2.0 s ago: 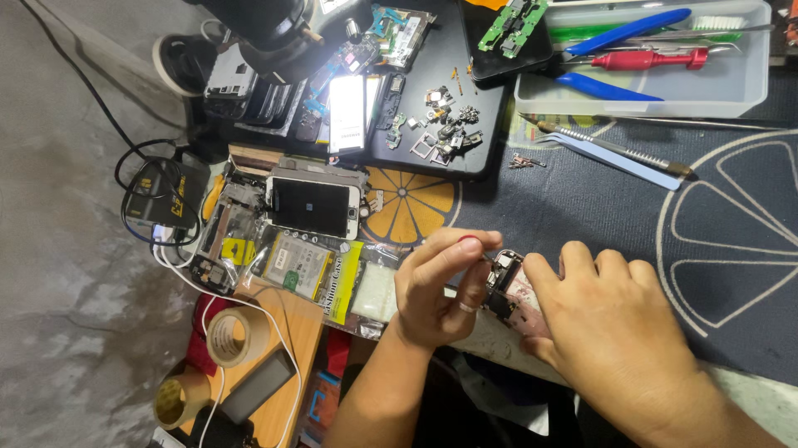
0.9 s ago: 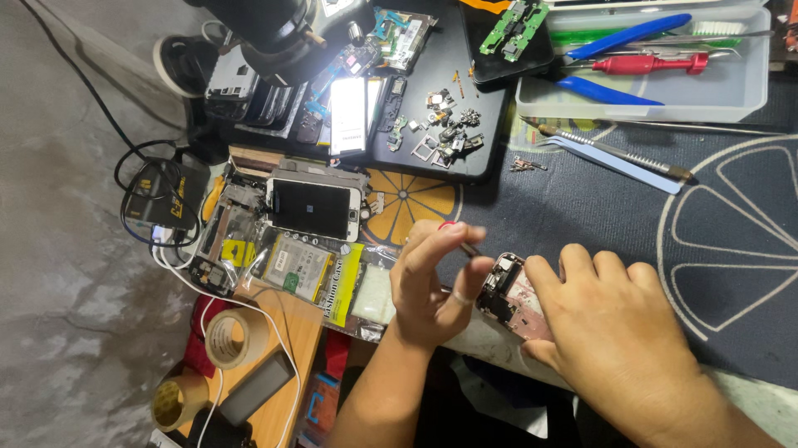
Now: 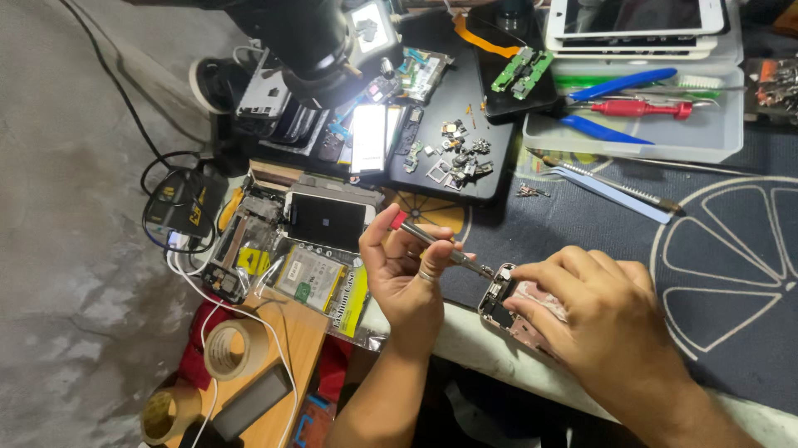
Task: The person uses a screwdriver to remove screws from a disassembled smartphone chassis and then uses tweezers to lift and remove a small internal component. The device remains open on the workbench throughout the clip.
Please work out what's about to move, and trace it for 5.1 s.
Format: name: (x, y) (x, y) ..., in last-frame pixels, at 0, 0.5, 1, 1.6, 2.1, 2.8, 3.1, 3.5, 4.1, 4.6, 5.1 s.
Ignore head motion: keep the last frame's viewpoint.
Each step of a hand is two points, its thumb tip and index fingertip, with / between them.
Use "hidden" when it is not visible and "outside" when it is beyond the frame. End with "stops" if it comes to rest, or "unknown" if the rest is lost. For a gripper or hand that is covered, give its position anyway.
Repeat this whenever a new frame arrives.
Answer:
silver precision screwdriver with red cap: (441, 245) (443, 245) (444, 242) (475, 256) (479, 252) (490, 254) (491, 251) (503, 259) (483, 260) (489, 257) (493, 252)
left hand: (442, 247)/(398, 208) (440, 245)/(402, 211) (445, 247)/(402, 212) (487, 264)/(460, 245) (493, 258)/(468, 242) (492, 262)/(480, 242) (492, 261)/(478, 237) (511, 266)/(488, 245) (500, 276)/(464, 246) (507, 264)/(476, 239) (503, 259)/(480, 236)
right hand: (511, 312)/(517, 281) (515, 289)/(518, 282) (525, 305)/(539, 255) (534, 350)/(531, 267) (533, 351)/(530, 270) (532, 344)/(529, 260) (539, 338)/(529, 261) (538, 341)/(530, 271) (534, 349)/(529, 271) (531, 339)/(533, 266) (528, 340)/(529, 262)

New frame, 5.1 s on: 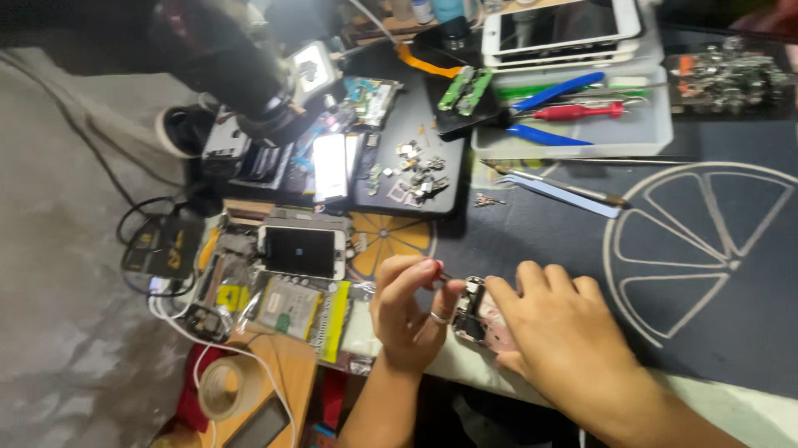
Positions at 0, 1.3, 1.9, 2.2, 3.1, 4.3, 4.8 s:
silver precision screwdriver with red cap: (446, 276) (408, 286) (414, 288) (405, 289) (382, 293) (425, 302) (431, 303)
pink open smartphone chassis: (497, 325) (500, 332) (495, 341) (501, 339) (499, 341) (508, 331) (508, 331)
left hand: (459, 281)/(429, 263) (411, 289)/(362, 275) (416, 296)/(373, 273) (410, 296)/(365, 276) (387, 299)/(336, 291) (443, 307)/(421, 296) (450, 311)/(427, 299)
right hand: (501, 356)/(490, 278) (482, 324)/(488, 294) (475, 312)/(474, 302) (492, 303)/(484, 289) (491, 332)/(470, 304) (526, 383)/(490, 335) (527, 381)/(489, 336)

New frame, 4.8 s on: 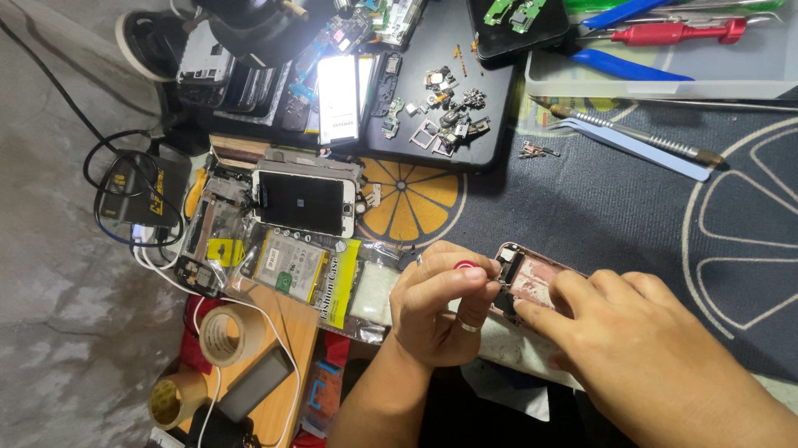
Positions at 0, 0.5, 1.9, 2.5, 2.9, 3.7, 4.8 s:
silver precision screwdriver with red cap: (474, 270) (472, 273) (495, 278) (512, 285) (482, 285) (487, 296) (499, 298)
left hand: (495, 279)/(473, 268) (492, 279)/(470, 274) (513, 293)/(497, 278) (520, 297)/(519, 288) (498, 292)/(482, 288) (500, 299)/(488, 295) (507, 306)/(507, 299)

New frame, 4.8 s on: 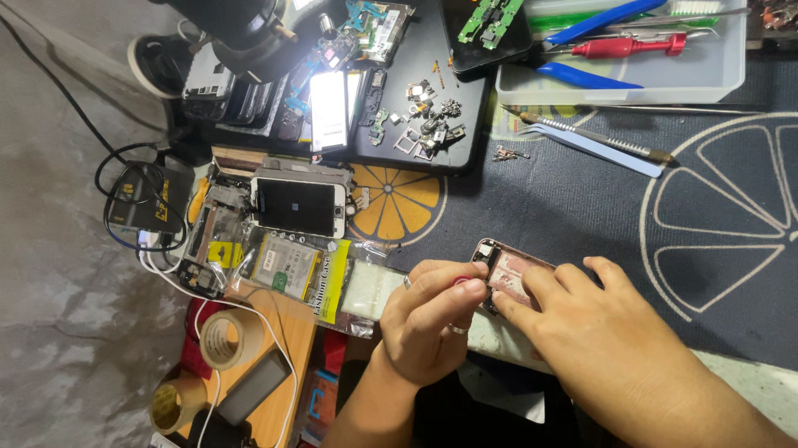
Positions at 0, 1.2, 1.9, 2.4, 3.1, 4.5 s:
silver precision screwdriver with red cap: (466, 284) (475, 262) (476, 266) (472, 261) (462, 258) (414, 248)
left hand: (476, 293)/(470, 282) (496, 283)/(482, 261) (479, 278)/(487, 252) (486, 270)/(480, 250) (476, 268)/(462, 247) (431, 253)/(370, 229)
right hand: (546, 332)/(502, 286) (534, 323)/(503, 286) (543, 324)/(506, 286) (548, 324)/(507, 288) (518, 281)/(510, 256) (514, 272)/(514, 263)

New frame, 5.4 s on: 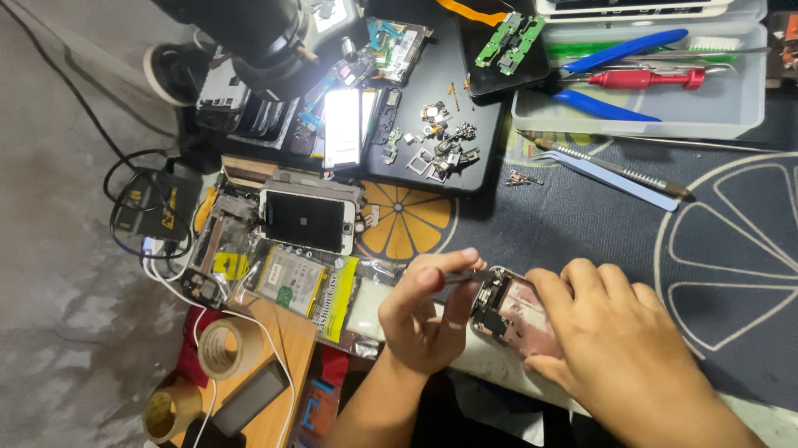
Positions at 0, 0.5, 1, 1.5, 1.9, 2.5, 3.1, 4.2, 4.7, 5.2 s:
silver precision screwdriver with red cap: (458, 276) (464, 265) (471, 263) (491, 264) (516, 268) (523, 281) (523, 281) (513, 273) (487, 269) (452, 250)
pink open smartphone chassis: (526, 324) (525, 330) (527, 334) (529, 332) (525, 331) (528, 332) (527, 335) (528, 333) (530, 333) (536, 339)
left hand: (468, 287)/(426, 267) (482, 277)/(441, 249) (487, 273)/(453, 251) (498, 275)/(487, 253) (503, 277)/(511, 252) (510, 287)/(524, 259) (522, 279)/(528, 254) (507, 283)/(506, 261) (505, 270)/(473, 250) (460, 254)/(406, 215)
right hand: (536, 367)/(539, 279) (539, 370)/(538, 287) (545, 373)/(538, 289) (535, 372)/(533, 288) (533, 365)/(530, 289) (538, 375)/(532, 290) (535, 366)/(525, 280) (536, 374)/(530, 283) (543, 373)/(531, 283) (517, 317)/(532, 279)

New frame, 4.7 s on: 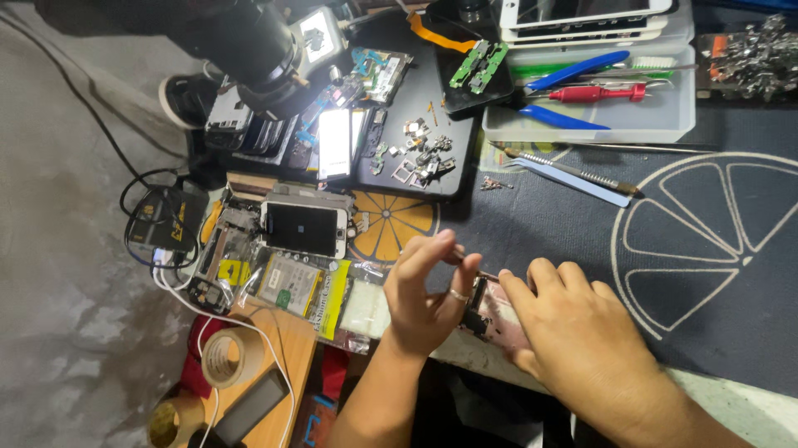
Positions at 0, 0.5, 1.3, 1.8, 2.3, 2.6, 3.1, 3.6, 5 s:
silver precision screwdriver with red cap: (459, 255) (432, 243) (439, 248) (438, 250) (435, 254) (433, 255) (439, 251) (442, 252) (467, 261)
left hand: (476, 257)/(444, 237) (439, 247)/(390, 214) (450, 248)/(399, 215) (450, 252)/(399, 216) (438, 254)/(398, 235) (443, 258)/(404, 238) (452, 254)/(419, 237) (455, 256)/(422, 239) (480, 265)/(458, 240)
right hand: (520, 356)/(505, 273) (491, 302)/(504, 268) (480, 288)/(499, 283) (474, 286)/(501, 281) (508, 354)/(508, 276) (508, 347)/(508, 279) (513, 351)/(507, 276) (507, 352)/(507, 277) (518, 338)/(511, 289)

